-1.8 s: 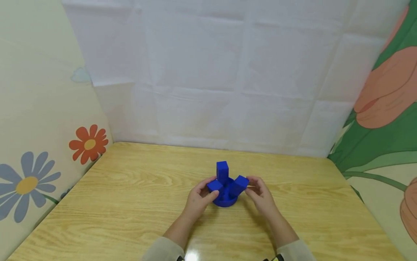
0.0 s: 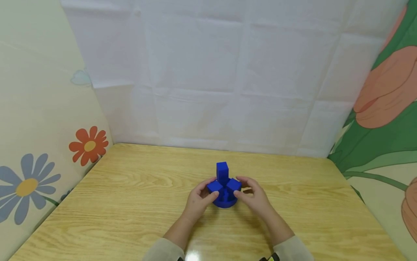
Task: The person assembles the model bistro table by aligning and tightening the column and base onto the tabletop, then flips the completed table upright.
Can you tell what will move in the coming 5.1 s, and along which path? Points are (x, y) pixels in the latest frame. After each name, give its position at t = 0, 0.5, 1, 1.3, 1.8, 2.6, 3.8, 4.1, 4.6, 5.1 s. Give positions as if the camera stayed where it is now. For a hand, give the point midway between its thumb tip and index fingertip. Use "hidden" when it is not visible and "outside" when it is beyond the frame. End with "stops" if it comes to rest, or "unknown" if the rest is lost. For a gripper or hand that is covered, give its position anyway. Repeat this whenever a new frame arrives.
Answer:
right hand: (222, 182) (217, 179) (219, 177) (219, 177) (219, 176) (224, 175) (228, 179) (231, 180) (230, 181) (227, 181)

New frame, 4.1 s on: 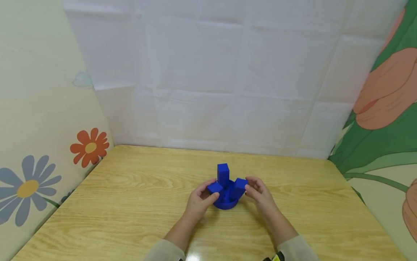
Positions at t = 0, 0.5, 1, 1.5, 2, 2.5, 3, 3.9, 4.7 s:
blue round model table: (225, 198) (226, 198) (225, 198) (225, 198) (225, 198) (226, 197) (226, 197) (222, 184) (230, 180)
blue square table leg: (238, 188) (239, 188) (240, 187) (240, 187) (240, 187) (238, 188) (239, 189) (239, 195) (247, 197)
left hand: (204, 185) (204, 185) (204, 185) (204, 185) (204, 184) (204, 185) (202, 183) (206, 186) (213, 178)
right hand: (232, 181) (231, 182) (227, 182) (227, 181) (225, 181) (223, 188) (224, 190) (226, 189) (222, 178)

